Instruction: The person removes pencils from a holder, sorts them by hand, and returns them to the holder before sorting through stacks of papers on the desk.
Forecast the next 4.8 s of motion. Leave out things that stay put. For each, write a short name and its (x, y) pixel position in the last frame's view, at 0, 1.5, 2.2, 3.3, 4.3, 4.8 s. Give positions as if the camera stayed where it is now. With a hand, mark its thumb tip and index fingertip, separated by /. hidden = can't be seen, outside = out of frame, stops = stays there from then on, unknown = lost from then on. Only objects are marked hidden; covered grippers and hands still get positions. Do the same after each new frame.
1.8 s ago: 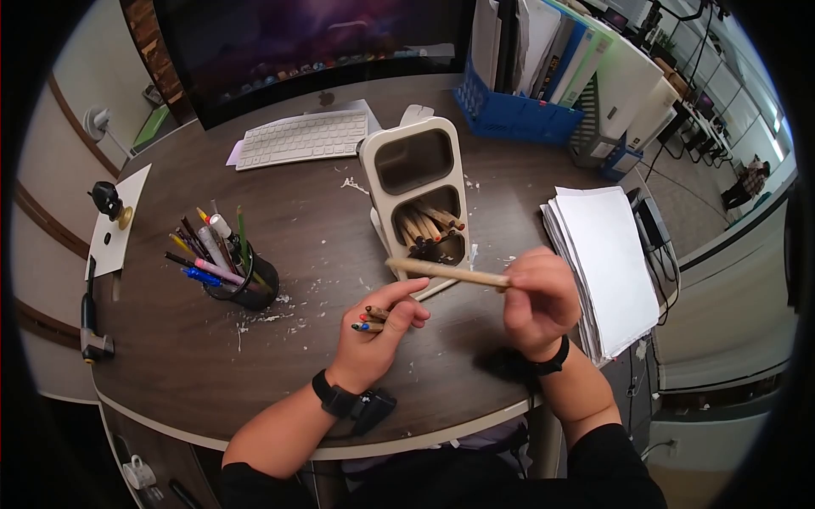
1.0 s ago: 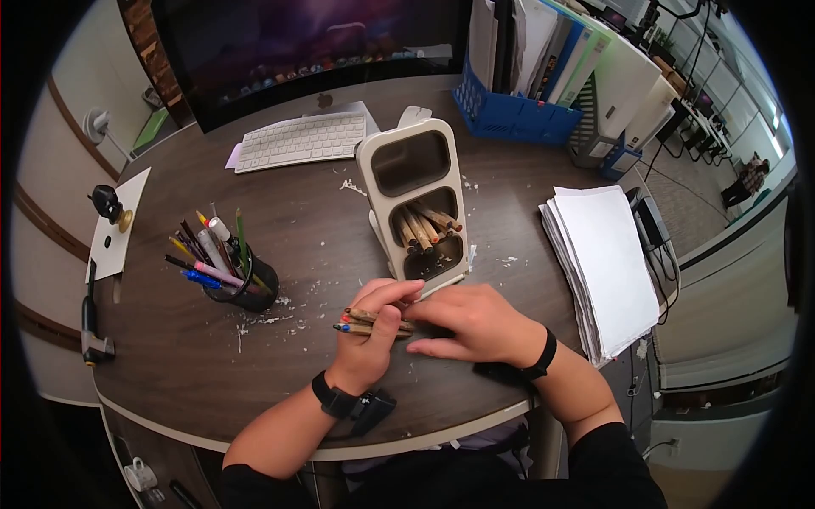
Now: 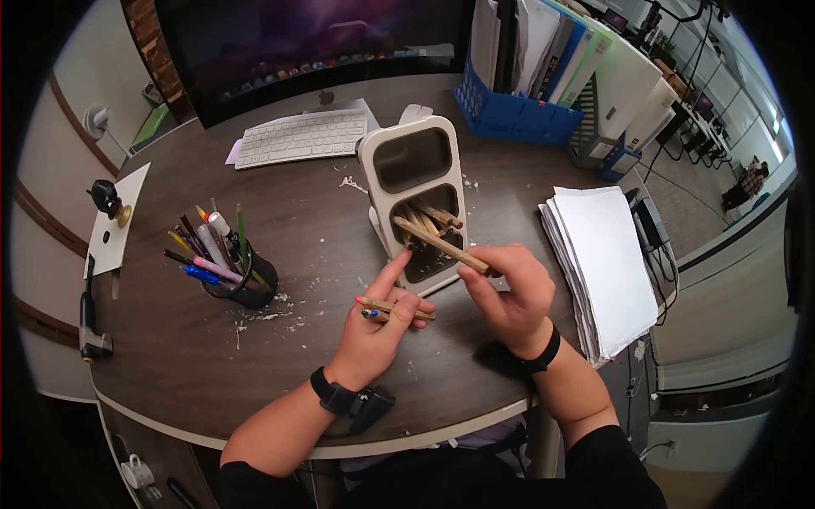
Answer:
small bunch of wooden colored pencils: (388, 312) (367, 332) (410, 325) (401, 327) (399, 329) (372, 320)
blue-tipped wooden pencil: hidden hidden (416, 318) (438, 298) (460, 211) hidden
left hand: (414, 297)/(404, 253) (392, 319)/(408, 291) (437, 329)/(438, 310) (431, 320)/(437, 312) (426, 313)/(444, 314) (367, 308)/(422, 274)
right hand: (463, 269)/(473, 254) (428, 326)/(425, 302) (474, 262)/(482, 241) (435, 310)/(430, 279) (460, 294)/(480, 247) (417, 356)/(404, 326)

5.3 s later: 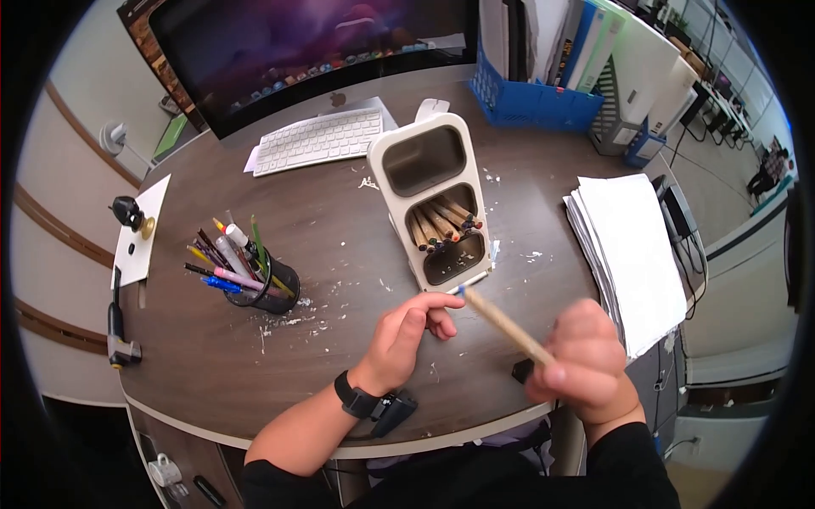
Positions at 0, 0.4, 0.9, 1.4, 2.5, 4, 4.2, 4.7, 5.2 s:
bundle of wooden colored pencils: (443, 223) (443, 223) (443, 223) (424, 230) (400, 310) (444, 342) (446, 340) (436, 322) (438, 335)
small bunch of wooden colored pencils: (507, 326) (418, 231) hidden hidden hidden hidden hidden hidden hidden
yellow-tipped wooden pencil: hidden hidden hidden hidden hidden (471, 341) (470, 338) (454, 317) (461, 328)
orange-tipped wooden pencil: hidden hidden hidden hidden hidden hidden hidden (444, 307) (448, 327)
left hand: (411, 307)/(453, 299) (423, 307)/(449, 295) (424, 294)/(394, 239) (420, 285)/(401, 234) (440, 320)/(435, 309) (453, 347)/(455, 311) (452, 349)/(455, 315) (459, 341)/(450, 299) (459, 346)/(451, 303)
right hand: (516, 356)/(536, 355) (482, 279)/(484, 251) (466, 276)/(471, 222) (409, 257)/(414, 220) (436, 372)/(442, 351) (433, 351)/(435, 324) (432, 354)/(432, 315) (431, 343)/(430, 293) (437, 353)/(433, 314)

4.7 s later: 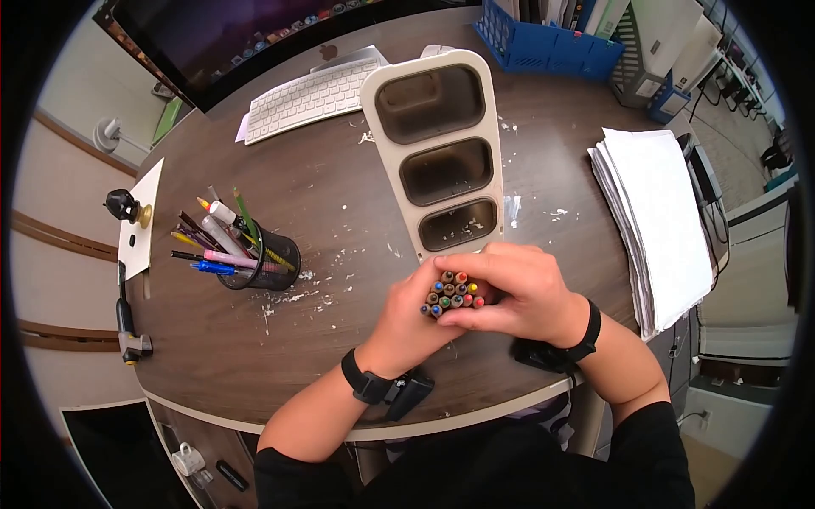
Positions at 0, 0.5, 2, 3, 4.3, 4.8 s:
bundle of wooden colored pencils: (452, 294) (454, 308) (447, 294) (372, 266) (385, 249) (383, 291)
pink-tipped wooden pencil: hidden hidden (483, 273) (441, 231) stops
yellow-tipped wooden pencil: (472, 289) (479, 302) (474, 270) (378, 250) (407, 239) (412, 269)
orange-tipped wooden pencil: (461, 277) (465, 301) (456, 272) (364, 252) (384, 238) (387, 270)
left hand: (478, 314)/(466, 267) (478, 319)/(468, 272) (479, 308)/(471, 277) (397, 252)/(390, 248) (423, 248)/(405, 213) (433, 278)/(417, 256)
right hand: (446, 321)/(443, 264) (454, 333)/(448, 289) (488, 265)/(496, 277) (462, 275)/(454, 221) (458, 254)/(450, 227) (461, 311)/(474, 296)

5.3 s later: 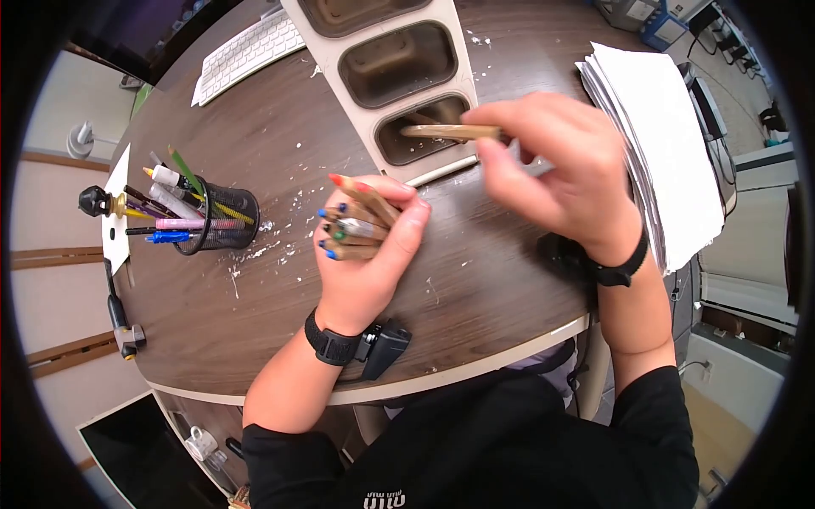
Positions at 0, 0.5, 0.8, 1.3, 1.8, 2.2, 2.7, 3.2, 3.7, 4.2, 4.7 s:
bundle of wooden colored pencils: (357, 223) (369, 207) (361, 207) (362, 213) (357, 214) (360, 203) (365, 203) (402, 225) (423, 244) (420, 239) (421, 236)
yellow-tipped wooden pencil: (452, 131) (434, 132) (412, 159) (409, 147) stops
wooden pencil with white label: hidden hidden hidden (402, 222) (472, 116) (448, 125) (419, 143) stops
orange-tipped wooden pencil: (363, 197) (383, 187) (369, 182) (374, 189) (375, 191) (375, 182) (380, 183) (448, 191) (445, 168) (432, 138) (435, 137)
left hand: (412, 210)/(394, 188) (419, 205)/(409, 194) (408, 203)/(400, 191) (419, 209)/(407, 192) (416, 210)/(407, 197) (407, 195)/(411, 183) (408, 198)/(413, 188) (443, 226)/(444, 205) (460, 250)/(451, 234) (456, 243)/(453, 233) (456, 242)/(451, 227)
right hand: (486, 144)/(483, 125) (450, 171)/(451, 137) (433, 198)/(410, 148) (431, 245)/(458, 228) (548, 137)/(549, 130) (467, 151)/(484, 135) (448, 179)/(452, 152) (451, 215)/(441, 183) (489, 224)/(498, 227) (460, 142)/(481, 182) (450, 174)/(447, 133)

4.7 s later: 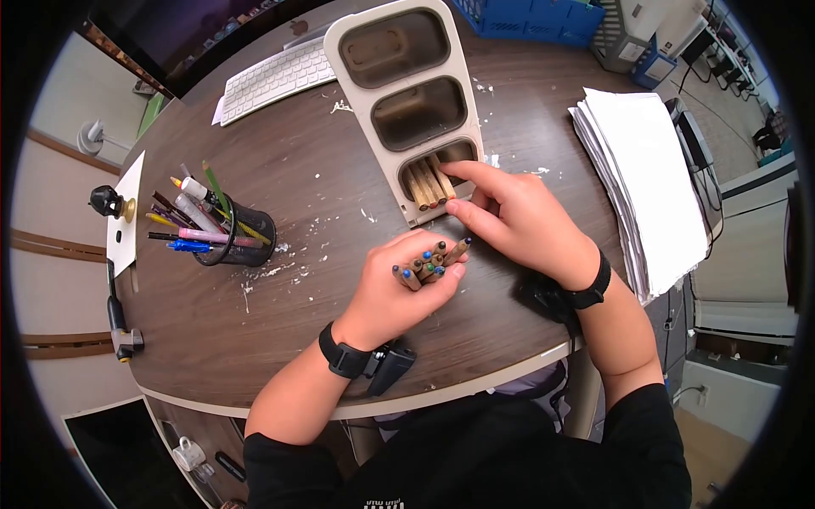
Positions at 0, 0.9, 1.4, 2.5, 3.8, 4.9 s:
bundle of wooden colored pencils: (427, 263) (416, 252) stops
dark-tipped wooden pencil: (457, 251) (444, 236) (444, 237) (446, 226) (434, 176) (431, 182)
left hand: (457, 270)/(454, 257) (450, 258)/(445, 240) (451, 260)/(442, 241) (452, 257)/(448, 241) (453, 256)/(456, 239) (446, 258)/(448, 239)
right hand: (454, 211)/(453, 175) (462, 206)/(459, 176) (462, 200)/(455, 181) (460, 240)/(457, 221) (467, 208)/(449, 167) (448, 249)/(432, 216)

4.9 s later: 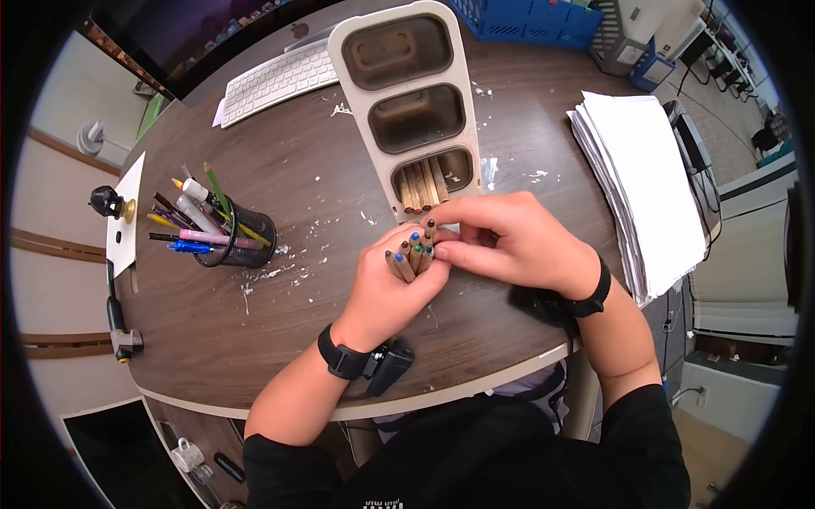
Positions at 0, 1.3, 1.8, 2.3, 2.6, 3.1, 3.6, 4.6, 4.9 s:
bundle of wooden colored pencils: (413, 253) (431, 274) (413, 253) (414, 258) (417, 257) (417, 257) (419, 256) (366, 229) (373, 230)
black-tipped wooden pencil: (429, 233) (456, 200) (450, 177) stops
brown wooden pencil: hidden hidden (430, 236) (464, 213) (467, 210) (454, 145) (429, 105) stops
dark-blue-tipped wooden pencil: hidden hidden hidden hidden hidden (435, 241) (436, 240) (440, 255) (519, 168)
left hand: (445, 260)/(447, 241) (467, 284)/(478, 242) (449, 263)/(451, 244) (452, 265)/(455, 249) (453, 262)/(453, 249) (451, 260)/(454, 250) (450, 261)/(454, 249) (407, 216)/(402, 188) (413, 223)/(411, 198)
right hand: (447, 251)/(432, 218) (463, 174)/(474, 222) (453, 237)/(456, 222) (477, 202)/(478, 179) (455, 240)/(448, 226) (465, 195)/(459, 167) (507, 174)/(505, 136) (458, 261)/(457, 247) (477, 211)/(476, 186)

